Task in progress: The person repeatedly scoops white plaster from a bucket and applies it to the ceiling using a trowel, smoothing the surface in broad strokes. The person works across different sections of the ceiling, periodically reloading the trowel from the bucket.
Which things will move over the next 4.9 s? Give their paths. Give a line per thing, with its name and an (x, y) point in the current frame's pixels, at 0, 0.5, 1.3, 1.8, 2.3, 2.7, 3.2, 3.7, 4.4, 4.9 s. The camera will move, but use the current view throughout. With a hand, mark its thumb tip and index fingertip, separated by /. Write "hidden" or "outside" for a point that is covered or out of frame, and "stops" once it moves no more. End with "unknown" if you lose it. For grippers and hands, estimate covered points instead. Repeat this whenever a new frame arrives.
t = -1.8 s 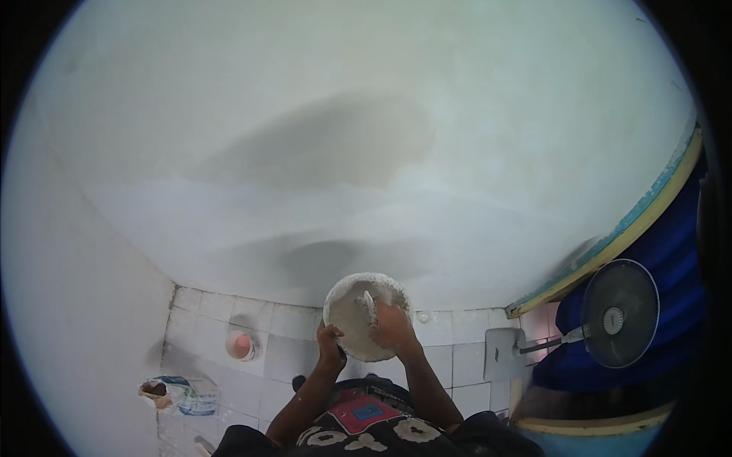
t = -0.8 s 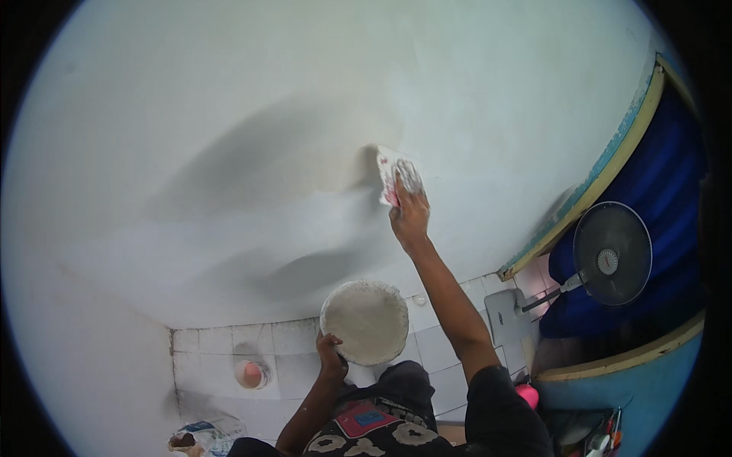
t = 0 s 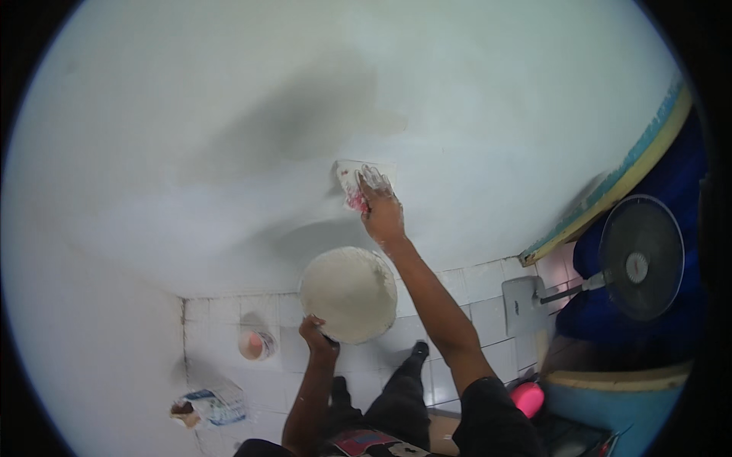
round plaster bucket: (349, 295) (354, 332) (366, 337) (355, 336) (356, 341) (375, 336) (368, 340) (353, 347) (380, 340) (386, 333)
plaster-covered red trowel: (364, 185) (391, 129) (372, 193) (338, 119) (361, 154) (449, 133) (407, 125) (413, 146) (436, 147) (410, 220)
left hand: (317, 320)/(318, 318) (329, 353)/(331, 340) (343, 357)/(342, 343) (331, 357)/(332, 343) (332, 361)/(332, 350) (347, 352)/(349, 345) (342, 357)/(343, 347) (329, 366)/(330, 360) (354, 359)/(354, 345) (360, 350)/(361, 342)
right hand: (365, 203)/(363, 175) (392, 139)/(397, 131) (373, 209)/(361, 185) (335, 141)/(327, 111) (367, 165)/(364, 152) (451, 137)/(455, 129) (394, 149)/(403, 118) (412, 169)/(413, 135) (439, 172)/(437, 137) (424, 236)/(415, 220)

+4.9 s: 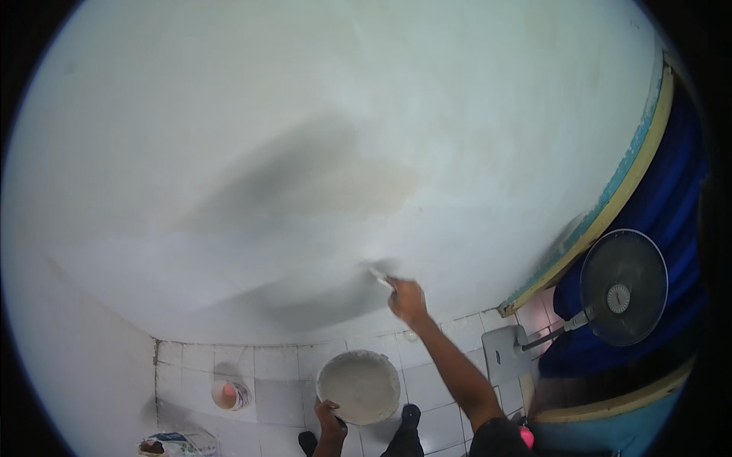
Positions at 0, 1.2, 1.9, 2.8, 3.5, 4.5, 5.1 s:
round plaster bucket: (358, 387) (367, 356) (356, 357) (366, 354) (356, 351) stops
plaster-covered red trowel: (381, 278) (408, 163) (366, 137) (373, 183) (439, 96) (380, 112) outside
left hand: (332, 404)/(333, 396) (337, 372)/(338, 355) (329, 371)/(328, 360) (337, 368)/(334, 354) (332, 367)/(328, 352) stops
right hand: (394, 293)/(386, 278) (408, 201)/(405, 163) (366, 155)/(368, 142) (369, 203)/(359, 173) (442, 102)/(445, 95) (388, 130)/(387, 120) (423, 29)/outside

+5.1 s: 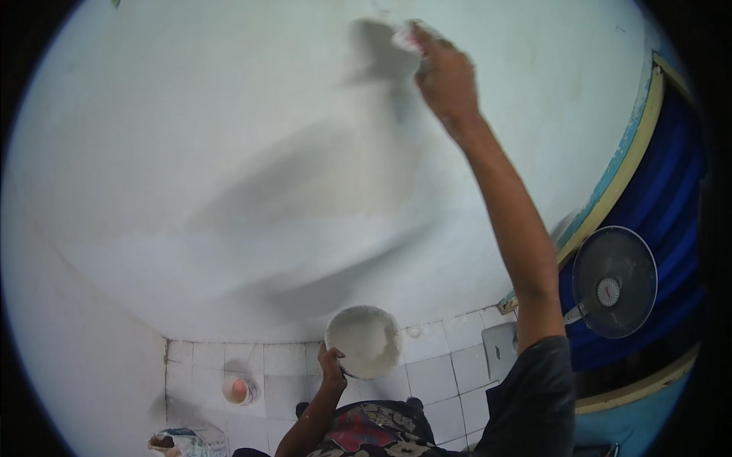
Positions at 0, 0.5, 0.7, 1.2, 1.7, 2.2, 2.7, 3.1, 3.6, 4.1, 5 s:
round plaster bucket: (364, 342) (364, 349) (366, 349) (367, 348) (363, 344) (368, 341) (367, 341) (344, 327) (343, 326) (360, 317) (341, 319)
plaster-covered red trowel: (408, 38) (386, 206) (378, 140) (366, 200) (405, 88) (394, 146) (382, 246) (338, 313) (332, 319) (354, 27) (440, 14)
left hand: (339, 354)/(337, 344) (340, 360)/(338, 350) (340, 361)/(339, 352) (343, 361)/(341, 349) (338, 357)/(340, 349) (342, 353)/(342, 343) (346, 355)/(342, 343) (320, 344)/(319, 330) (318, 341)/(317, 321) (335, 338)/(330, 322) (317, 332)/(313, 321)
right hand: (419, 66)/(412, 30) (388, 222)/(383, 196) (395, 155)/(385, 131) (364, 214)/(359, 191) (412, 110)/(406, 83) (408, 158)/(398, 134) (384, 256)/(377, 238) (354, 326)/(350, 312) (345, 331)/(343, 319) (361, 67)/(346, 30) (439, 25)/(449, 27)

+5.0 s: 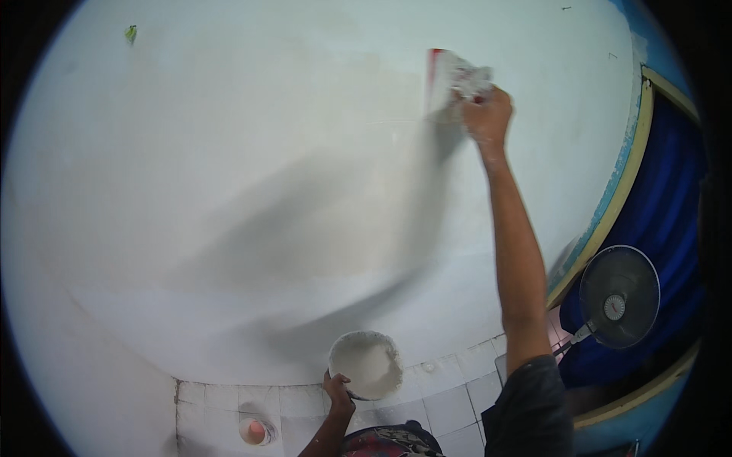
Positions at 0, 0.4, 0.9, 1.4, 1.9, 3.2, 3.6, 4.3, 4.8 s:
round plaster bucket: (366, 366) (376, 368) (375, 369) (378, 364) (393, 367) (400, 364) (398, 363) (392, 368) (386, 365)
plaster-covered red trowel: (455, 78) (400, 50) (373, 201) (405, 179) (412, 109) (414, 88) (412, 250) (407, 274) (399, 57)
left hand: (344, 380)/(339, 369) (353, 381)/(347, 365) (353, 384)/(347, 371) (358, 381)/(353, 370) (371, 378)/(367, 368) (379, 379)/(374, 366) (378, 378)/(372, 368) (375, 383)/(365, 369) (366, 379)/(358, 367)
right hand: (455, 90)/(464, 90) (405, 75)/(383, 44) (392, 209)/(370, 181) (411, 196)/(399, 166) (420, 111)/(431, 112) (434, 106)/(416, 82) (423, 261)/(407, 245) (411, 284)/(401, 265) (407, 89)/(390, 57)

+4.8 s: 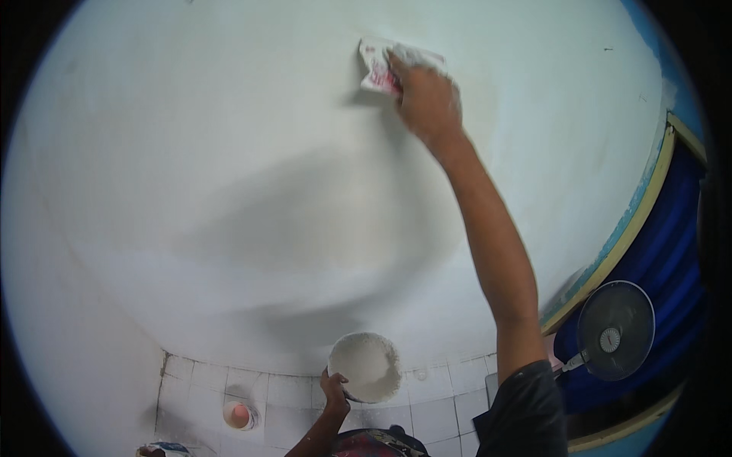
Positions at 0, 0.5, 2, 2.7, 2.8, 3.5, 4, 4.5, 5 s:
round plaster bucket: (365, 368) (366, 365) (405, 361) (399, 371) (402, 366) (430, 359) (424, 360) (421, 360) (427, 363)
plaster-covered red trowel: (395, 66) (371, 338) (509, 96) (495, 75) (497, 82) (485, 118) (486, 164) (475, 202) (474, 156)
left hand: (342, 378)/(337, 366) (343, 377)/(339, 364) (382, 377)/(376, 362) (374, 383)/(371, 368) (380, 378)/(376, 364) (411, 373)/(405, 361) (403, 373)/(396, 362) stops
right hand: (400, 97)/(386, 66) (378, 349)/(374, 339) (509, 126)/(511, 92) (495, 86)/(494, 91) (503, 87)/(504, 87) (486, 141)/(480, 112) (496, 190)/(485, 160) (469, 220)/(469, 194) (480, 171)/(480, 162)

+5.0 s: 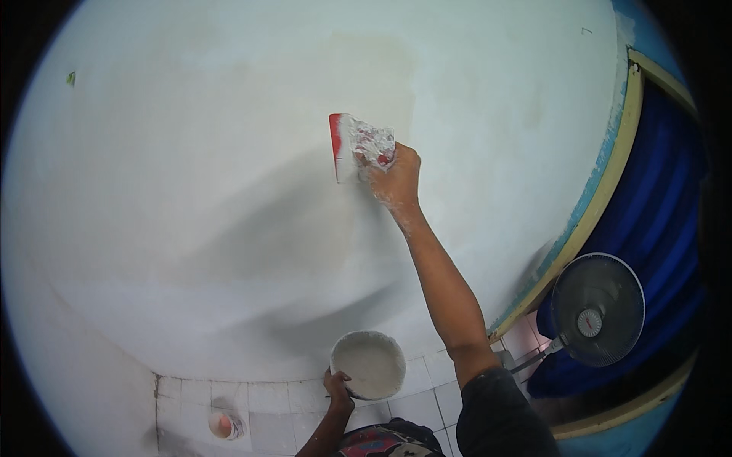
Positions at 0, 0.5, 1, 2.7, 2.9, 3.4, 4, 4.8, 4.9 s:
round plaster bucket: (368, 366) (371, 365) (367, 363) (382, 365) (393, 356) (401, 366) (371, 374) (357, 374) (357, 372)
plaster-covered red trowel: (359, 145) (420, 104) (371, 235) (389, 306) (391, 359) (402, 362) (392, 253) (343, 203) (347, 164)
left hand: (344, 376)/(340, 366) (350, 377)/(343, 362) (345, 375)/(339, 361) (359, 384)/(356, 370) (369, 377)/(365, 359) (382, 387)/(374, 373) (349, 394)/(345, 379) (334, 389)/(330, 373) (335, 388)/(330, 372)
right hand: (368, 161)/(368, 149) (422, 118)/(423, 99) (377, 244)/(363, 218) (401, 317)/(390, 307) (405, 367)/(397, 353) (417, 371)/(407, 358) (396, 266)/(390, 239) (347, 213)/(346, 201) (348, 180)/(350, 171)

